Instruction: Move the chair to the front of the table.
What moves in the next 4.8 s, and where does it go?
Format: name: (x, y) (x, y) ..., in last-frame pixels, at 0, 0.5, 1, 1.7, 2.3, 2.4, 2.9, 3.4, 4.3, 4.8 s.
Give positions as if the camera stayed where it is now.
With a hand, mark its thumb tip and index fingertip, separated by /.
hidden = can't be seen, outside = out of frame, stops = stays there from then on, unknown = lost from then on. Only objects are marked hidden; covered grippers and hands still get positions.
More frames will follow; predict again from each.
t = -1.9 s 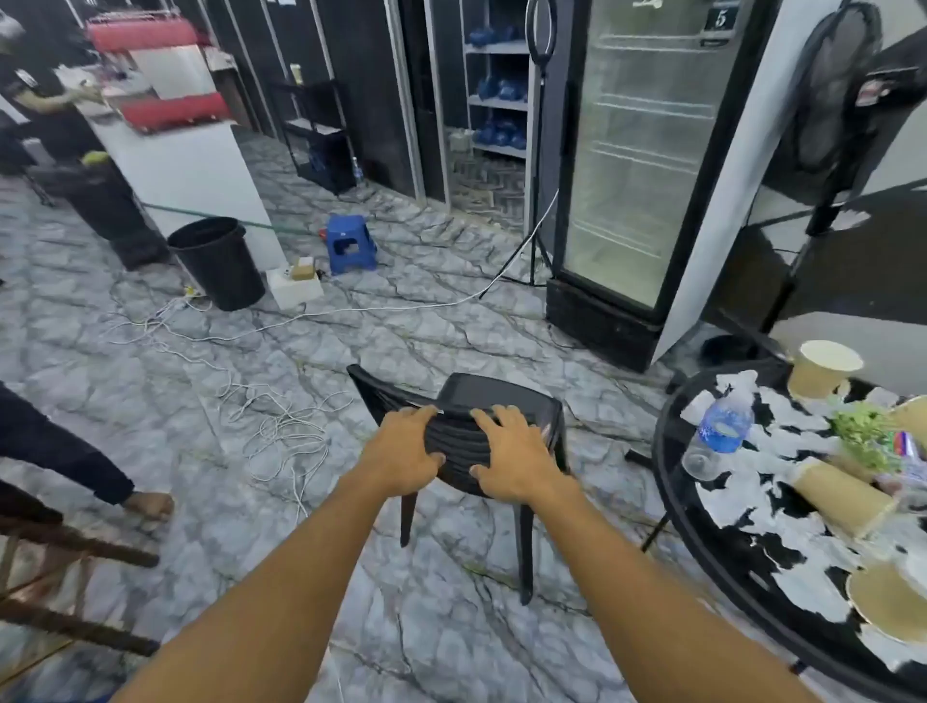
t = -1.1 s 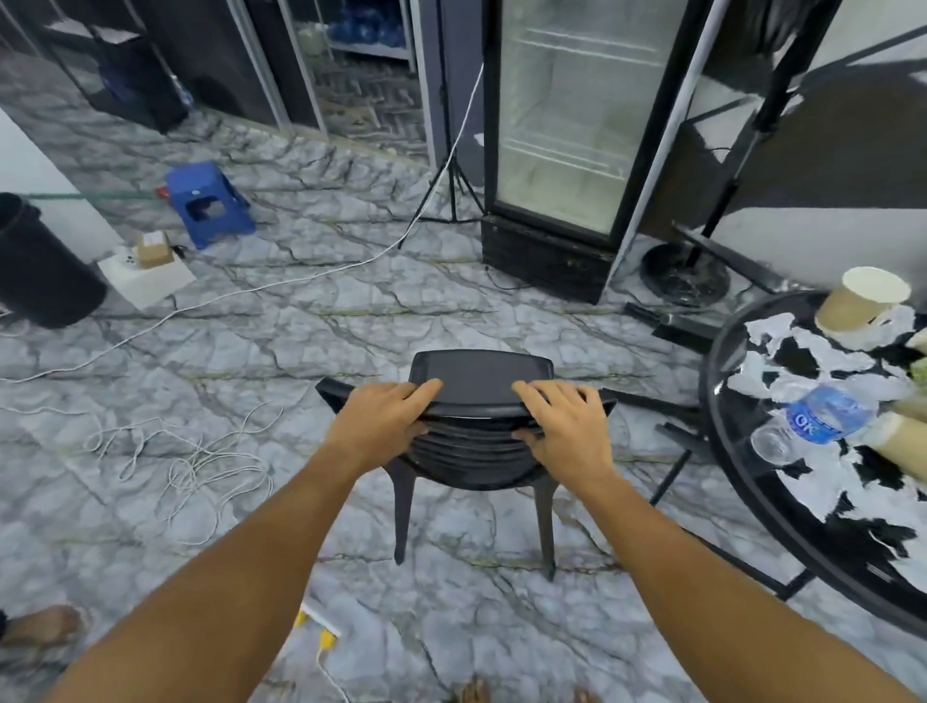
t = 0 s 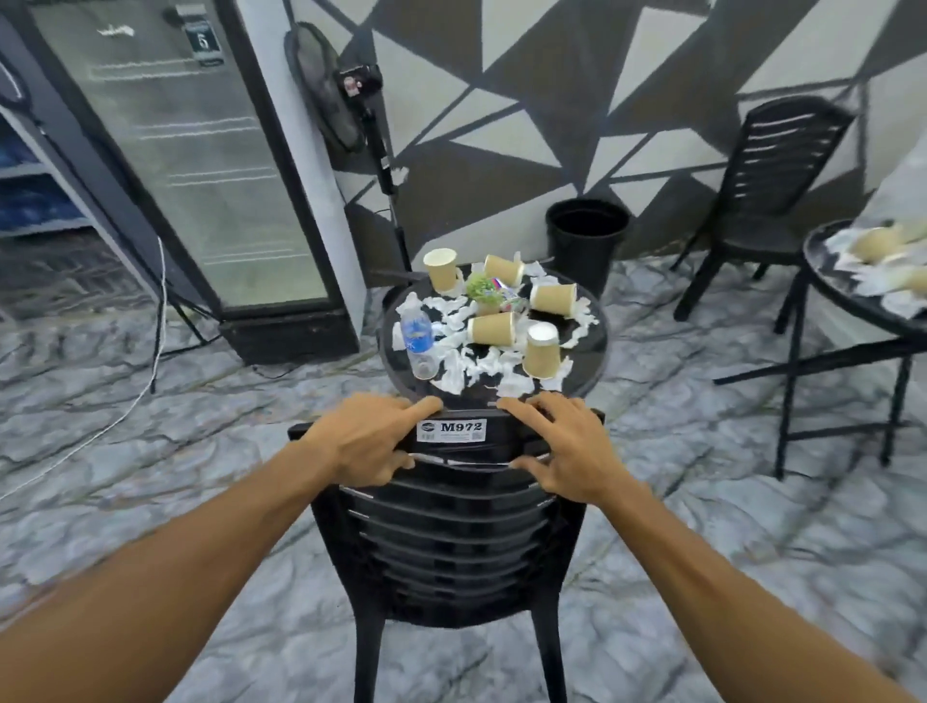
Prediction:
black plastic chair: (452, 536) (589, 541) (595, 508) (629, 517) (611, 517) (607, 519) (585, 564) (598, 628) (607, 636) (656, 641)
left hand: (418, 450)/(442, 392) (565, 467)/(591, 430) (586, 440)/(594, 395) (588, 449)/(575, 413) (545, 465)/(539, 427) (547, 485)/(544, 454) (535, 580)/(531, 571) (587, 635)/(545, 636) (596, 650)/(556, 642) (734, 604)/(700, 557)
right hand: (512, 469)/(501, 398) (658, 510)/(666, 448) (675, 472)/(695, 423) (684, 470)/(696, 419) (650, 462)/(660, 411) (653, 485)/(664, 440) (643, 570)/(662, 542) (660, 623)/(680, 612) (663, 631)/(670, 603) (780, 602)/(771, 564)

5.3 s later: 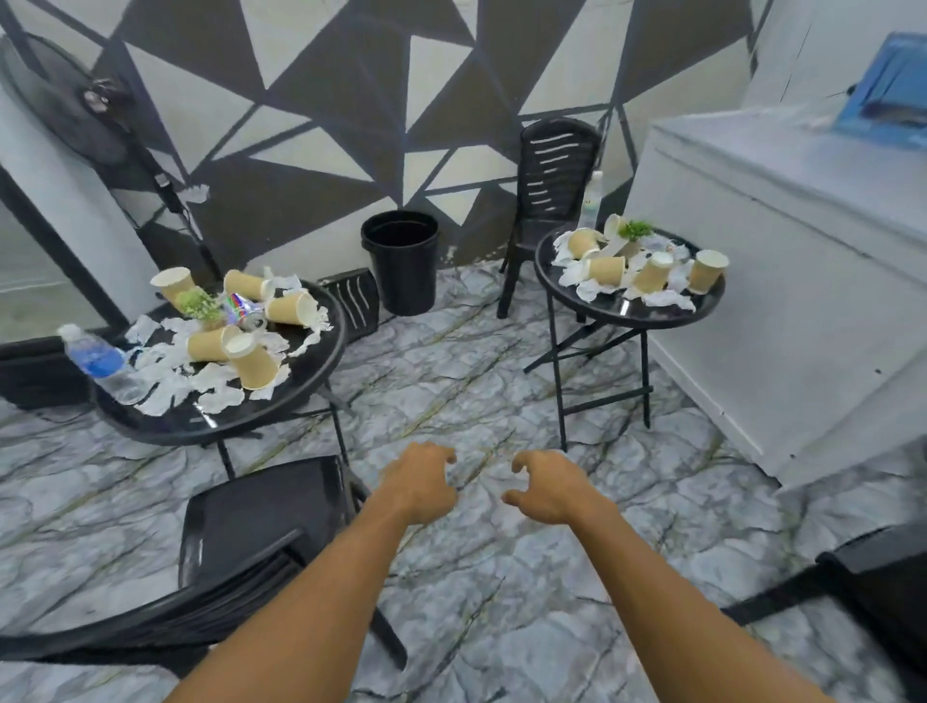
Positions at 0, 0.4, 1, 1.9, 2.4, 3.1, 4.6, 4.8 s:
black plastic chair: (348, 304) (348, 304) (348, 304) (348, 304) (348, 304) (278, 335) (240, 252) (229, 249)
left hand: (453, 487)/(453, 454) (463, 407)/(463, 384) (458, 294)/(457, 287) (387, 213)/(382, 212) (355, 222)/(348, 223) (355, 278)/(351, 279) (273, 182)/(244, 170) (247, 175)/(219, 166)
right hand: (502, 491)/(517, 466) (507, 410)/(515, 392) (487, 293)/(493, 287) (405, 207)/(405, 207) (370, 220)/(369, 226) (364, 273)/(358, 273) (230, 163)/(215, 165) (230, 159)/(202, 156)

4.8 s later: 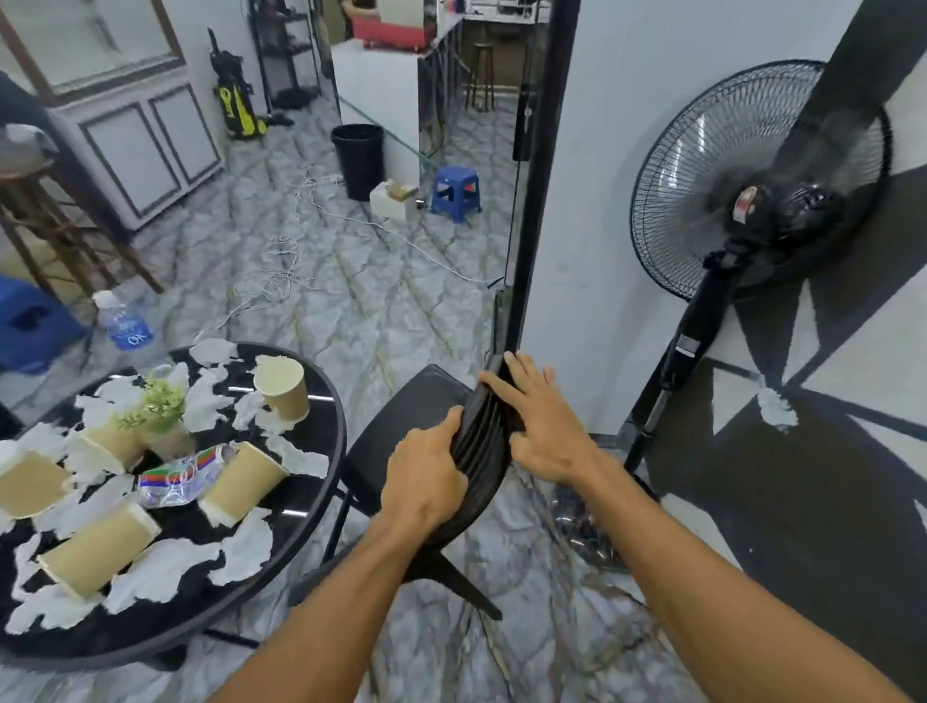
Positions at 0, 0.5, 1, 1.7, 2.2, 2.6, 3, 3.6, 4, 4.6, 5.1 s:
black plastic chair: (442, 457) (471, 446) (461, 414) (478, 425) (478, 461) (453, 462) (423, 492) (421, 506) (435, 506) (430, 518) (448, 507)
left hand: (442, 468)/(467, 404) (492, 345)/(496, 330) (466, 319)/(437, 293) (486, 324)/(455, 301) (500, 362)/(464, 354) (468, 371)/(428, 372) (448, 417)/(417, 422) (500, 462)/(487, 469) (528, 480)/(526, 466) (526, 482)/(522, 471) (593, 415)/(560, 455)
right hand: (511, 427)/(484, 369) (517, 366)/(527, 334) (514, 308)/(527, 290) (528, 303)/(527, 280) (524, 329)/(506, 301) (495, 328)/(482, 298) (469, 366)/(456, 332) (499, 395)/(488, 366) (524, 390)/(518, 369) (523, 395)/(512, 368) (578, 373)/(546, 372)

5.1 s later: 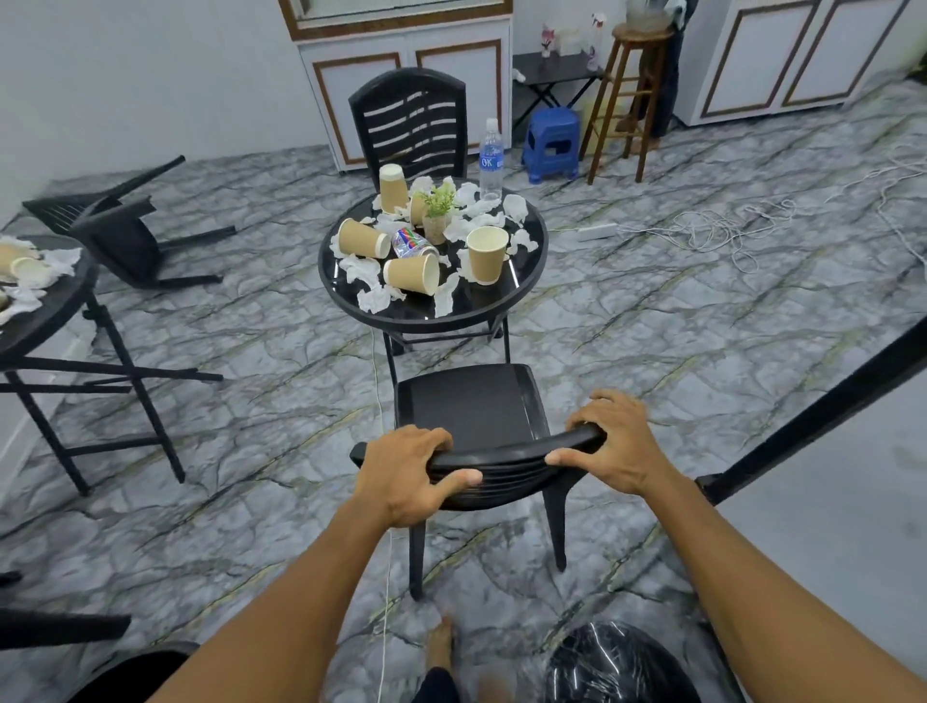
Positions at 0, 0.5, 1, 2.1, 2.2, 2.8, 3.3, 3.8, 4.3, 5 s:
black plastic chair: (481, 446) (475, 460) (466, 473) (456, 475) (454, 473) (494, 456) (494, 456) (494, 456) (494, 456) hidden
left hand: (475, 468)/(442, 457) (457, 481)/(417, 499) (438, 478)/(413, 490) (443, 474)/(416, 486) (442, 478)/(413, 489) (285, 461)/(279, 447) (182, 424)/(175, 408) (167, 376)/(160, 361) (160, 308)/(156, 297) (107, 239)/(106, 232)
right hand: (549, 453)/(568, 435) (535, 466)/(565, 453) (521, 472)/(548, 462) (527, 465)/(555, 458) (526, 468)/(552, 460) (340, 426)/(351, 426) (230, 414)/(252, 402) (220, 367)/(237, 354) (189, 303)/(207, 293) (136, 221)/(151, 217)

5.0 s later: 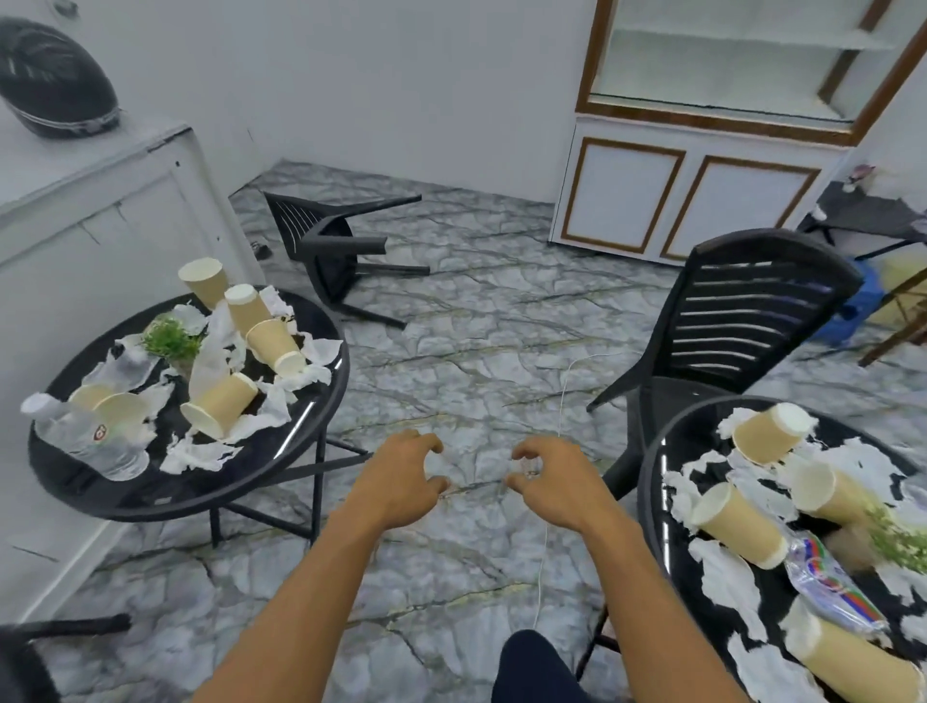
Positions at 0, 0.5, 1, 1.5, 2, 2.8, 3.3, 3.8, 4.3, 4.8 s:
left hand: (450, 473)/(441, 444) (472, 330)/(462, 318) (464, 240)/(458, 232) (471, 183)/(467, 178) (472, 136)/(467, 135) (442, 97)/(436, 97) (387, 87)/(378, 90) (324, 94)/(317, 99) (270, 147)/(263, 155) (275, 194)/(262, 198)
right hand: (505, 474)/(513, 454) (512, 332)/(516, 324) (485, 242)/(490, 239) (489, 182)/(495, 182) (490, 134)/(492, 135) (453, 92)/(452, 93) (392, 82)/(387, 85) (333, 91)/(328, 95) (276, 146)/(272, 152) (278, 194)/(264, 199)

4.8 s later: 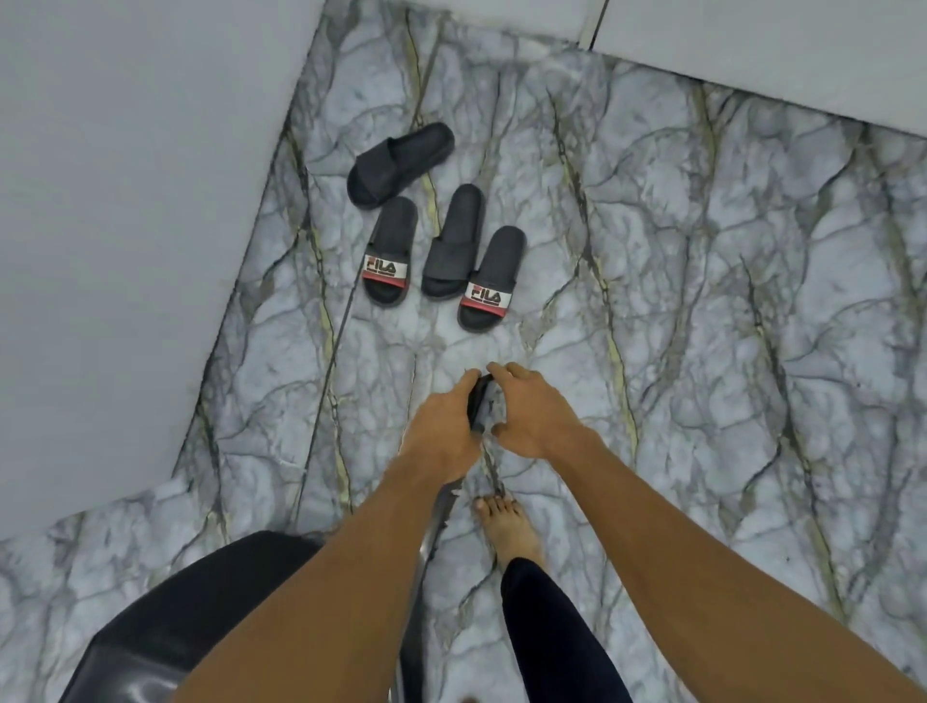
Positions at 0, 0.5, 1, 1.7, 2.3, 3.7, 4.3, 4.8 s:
black plastic chair: (377, 594) (266, 654) outside outside outside outside outside outside
left hand: (479, 429)/(472, 368) (179, 660)/(225, 524) unknown
right hand: (494, 431)/(494, 364) (342, 579)/(347, 487) unknown

